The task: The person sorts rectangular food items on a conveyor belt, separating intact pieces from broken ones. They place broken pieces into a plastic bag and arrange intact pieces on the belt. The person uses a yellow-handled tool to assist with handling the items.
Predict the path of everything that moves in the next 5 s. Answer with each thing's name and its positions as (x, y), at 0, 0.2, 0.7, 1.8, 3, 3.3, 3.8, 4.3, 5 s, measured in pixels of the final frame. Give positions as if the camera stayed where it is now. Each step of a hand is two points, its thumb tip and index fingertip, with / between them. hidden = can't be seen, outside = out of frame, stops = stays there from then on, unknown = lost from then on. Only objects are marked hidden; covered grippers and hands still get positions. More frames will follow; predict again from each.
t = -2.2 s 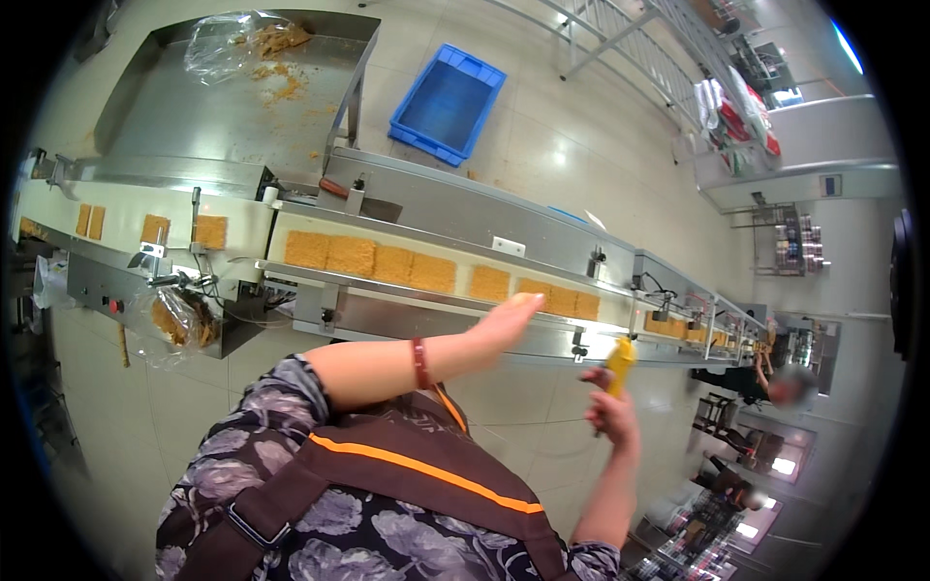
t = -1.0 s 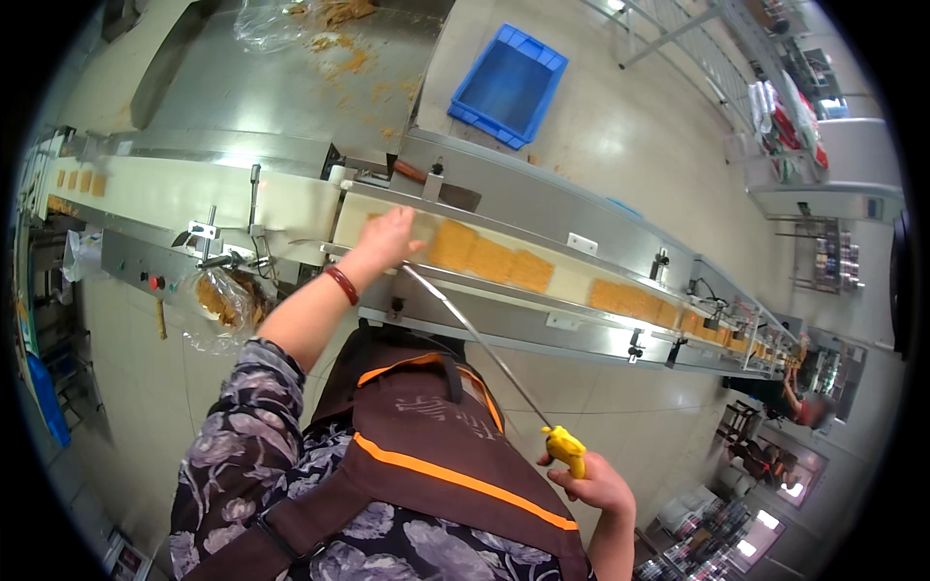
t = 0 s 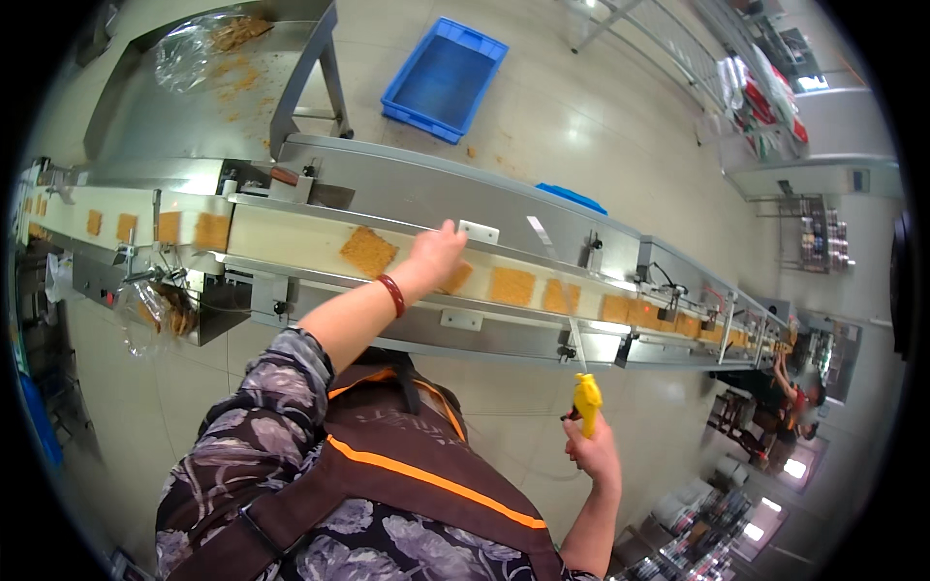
yellow-handled air blow gun: (587, 398) (557, 370) (404, 322) (326, 94) (181, 120) (184, 119) (364, 205) (374, 394) (368, 365)
clear plastic bag of broken crackers: (211, 48) (211, 48) (211, 48) (196, 35) (48, 205) (49, 194) (150, 82) (198, 33) (227, 60)
left hand: (458, 263)/(453, 245) (466, 275)/(465, 258) (209, 104)/(198, 101) (173, 32)/(176, 33) unknown
right hand: (567, 425)/(571, 416) (542, 402)/(540, 377) (417, 353)/(415, 308) (312, 117)/(322, 138) (184, 132)/(198, 136) (195, 146)/(209, 150) (348, 262)/(369, 269) (374, 430)/(386, 416) (353, 388)/(357, 362)

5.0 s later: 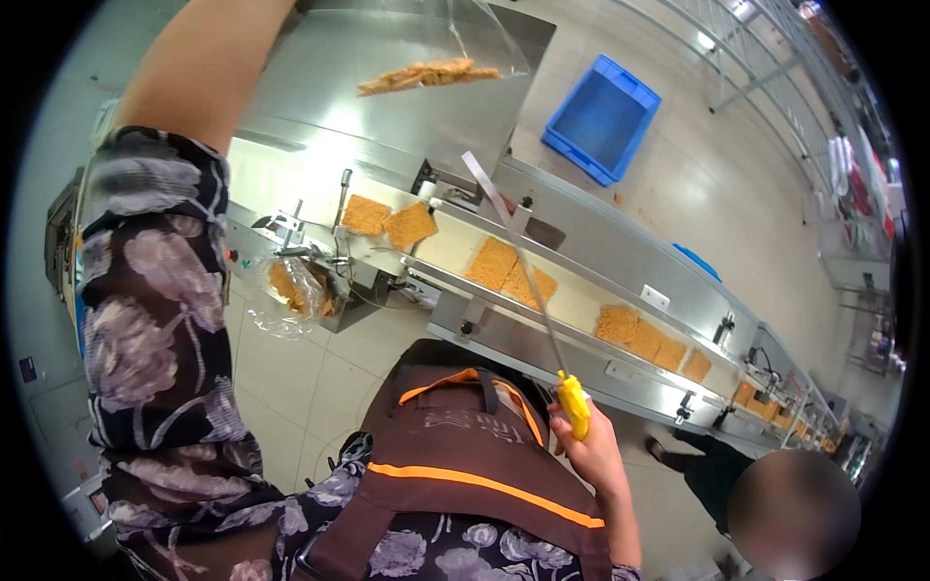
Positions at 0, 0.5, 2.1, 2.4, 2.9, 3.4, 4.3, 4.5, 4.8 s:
yellow-handled air blow gun: (573, 404) (592, 426) (575, 359) (575, 357) (520, 354) (459, 336) (504, 325) (518, 330) (530, 332)
clear plastic bag of broken crackers: (433, 51) (464, 30) stops
rectangular golden cracker: hidden hidden (704, 361) (704, 375) (601, 322) (581, 305) hidden hidden hidden
rectangular golden cracker: hidden hidden hidden hidden hidden hidden (610, 316) (631, 328) (658, 350)
left hand: outside (421, 159)/(398, 119) (593, 374)/(589, 355) (595, 369)/(589, 350) (546, 364)/(536, 340) (487, 343)/(479, 324) (529, 336)/(523, 318) (542, 342)/(536, 323) (550, 345)/(545, 327)
right hand: (556, 423)/(558, 399) (560, 434)/(578, 404) (691, 362)/(712, 363) (713, 370)/(722, 374) (620, 331)/(617, 332) (570, 294)/(587, 290) (666, 346)/(675, 348) (630, 319)/(644, 321) (662, 341)/(668, 341)

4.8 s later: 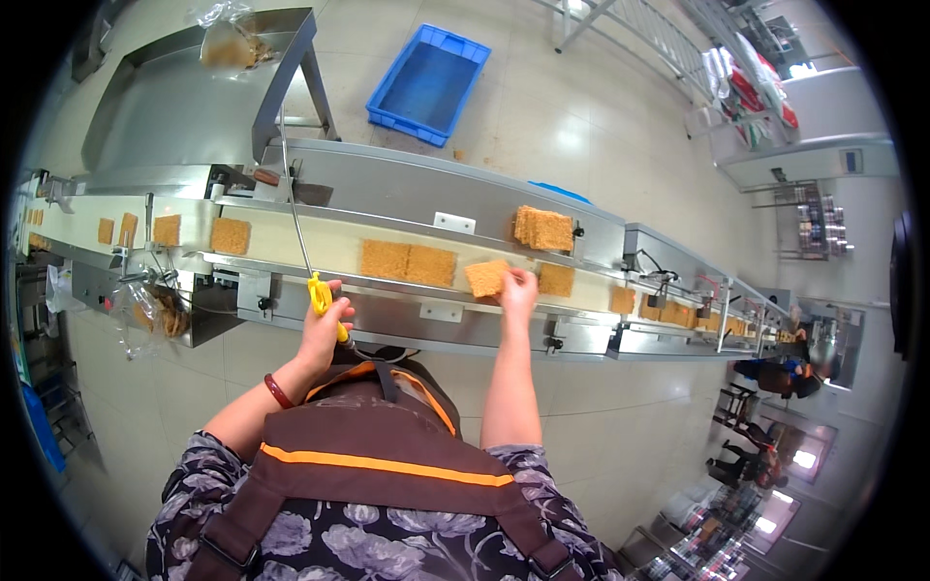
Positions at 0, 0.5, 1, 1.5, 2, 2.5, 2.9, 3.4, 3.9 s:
yellow-handled air blow gun: (320, 295) (333, 296) (313, 298) (316, 299) (325, 300) (327, 300) (332, 306) (334, 310) (312, 310)
rectangular golden cracker: (488, 277) (540, 223) (541, 222) hidden hidden hidden hidden hidden hidden
rectangular golden cracker: hidden hidden (489, 273) (538, 226) (537, 227) (537, 227) hidden hidden hidden
rectangular golden cracker: hidden hidden hidden hidden (487, 270) (555, 282) (544, 228) (535, 222) (426, 266)
left hand: (341, 302)/(338, 287) (358, 303)/(354, 288) (338, 300)/(333, 286) (339, 303)/(335, 289) (350, 306)/(345, 292) (352, 307)/(347, 292) (358, 313)/(352, 297) (359, 317)/(353, 301) (334, 314)/(330, 301)
right hand: (500, 268)/(509, 267) (530, 233)/(557, 235) (474, 269)/(504, 271) (541, 240)/(559, 244) (490, 261)/(511, 259) (542, 256)/(568, 257) (523, 240)/(564, 229) (522, 234)/(556, 226) (407, 274)/(443, 268)

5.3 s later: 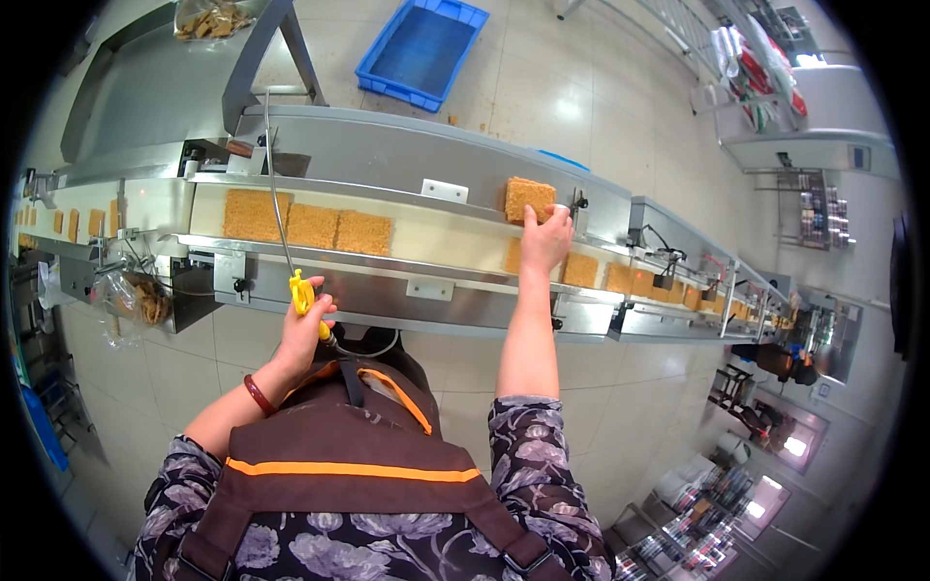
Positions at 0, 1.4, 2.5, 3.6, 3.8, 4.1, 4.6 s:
yellow-handled air blow gun: (301, 293) (316, 287) (339, 289) (290, 292) (264, 293) (224, 296) (215, 284)
rectangular golden cracker: (532, 200) (479, 252) (517, 259) (419, 217) (329, 213) (269, 217) (339, 222)
left hand: (326, 299)/(321, 282) (340, 295)/(336, 279) (365, 298)/(361, 281) (311, 296)/(306, 279) (284, 293)/(280, 277) (241, 292)/(240, 278) (230, 282)/(230, 269)
right hand: (528, 210)/(551, 210) (500, 249)/(517, 247) (535, 249)/(549, 248) (403, 225)/(436, 208) (343, 217)/(357, 198) (281, 218)/(290, 199) (330, 233)/(332, 210)

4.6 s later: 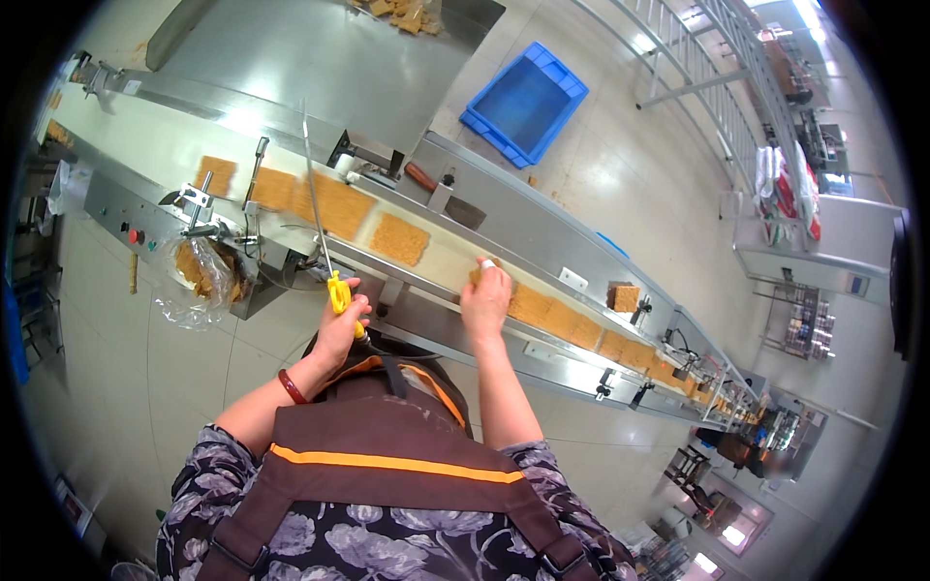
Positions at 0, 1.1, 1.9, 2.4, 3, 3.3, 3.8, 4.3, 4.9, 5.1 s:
yellow-handled air blow gun: (339, 295) (363, 287) (391, 337) (399, 325) (398, 329) (402, 330) (392, 326) (374, 317) (361, 309) (364, 308)
rectangular golden cracker: hidden (514, 245) (547, 221) (459, 266) hidden hidden hidden hidden hidden hidden
rectangular golden cracker: (625, 298) (625, 298) (625, 298) (625, 298) (617, 294) (608, 286) (602, 282) (581, 267) (449, 259) (489, 280)
left hand: (363, 300)/(357, 284) (388, 295)/(382, 277) (418, 343)/(409, 321) (425, 333)/(417, 313) (425, 336)/(417, 317) (428, 336)/(420, 316) (419, 333)/(409, 313) (399, 323)/(390, 304) (387, 313)/(378, 296) (390, 313)/(381, 295)
right hand: (469, 282)/(480, 264) (524, 326)/(522, 315) (543, 226)/(574, 216) (479, 265)/(488, 256) (612, 295)/(634, 294) (613, 291)/(626, 286) (590, 281)/(622, 273) (563, 261)/(585, 259) (462, 265)/(468, 242) (480, 272)/(491, 254)

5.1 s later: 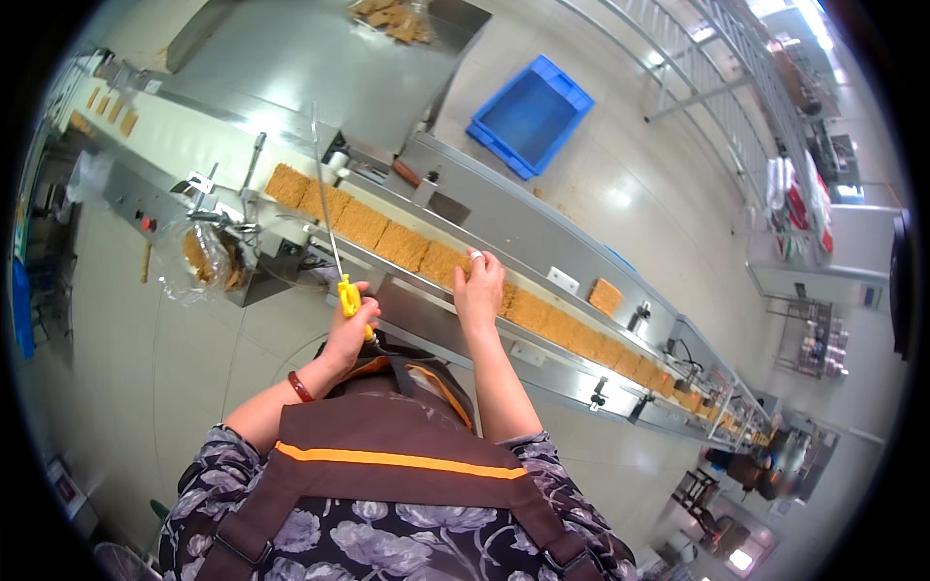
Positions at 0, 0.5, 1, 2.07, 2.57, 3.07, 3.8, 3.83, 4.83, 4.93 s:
yellow-handled air blow gun: (349, 298) (351, 307) (339, 304) (323, 294) (318, 292) (477, 318) (633, 486) (631, 497) (477, 454) (449, 436)
rectangular golden cracker: (604, 296) (603, 289) (455, 237) (399, 226) (398, 242) hidden hidden hidden hidden hidden
left hand: (373, 304)/(367, 287) (378, 312)/(373, 295) (364, 309)/(358, 294) (344, 297)/(338, 283) (342, 291)/(339, 281) (491, 340)/(491, 330) (401, 296)/(404, 269) (408, 298)/(412, 271) (342, 373)/(345, 358) (336, 393)/(339, 379)
right hand: (467, 269)/(478, 251) (602, 291)/(623, 294) (475, 243)/(475, 243) (429, 231)/(430, 228) (385, 254)/(391, 240) (473, 360)/(489, 321) (594, 499)/(594, 500) (602, 509)/(600, 512) (469, 465)/(471, 468) (443, 453)/(447, 451)

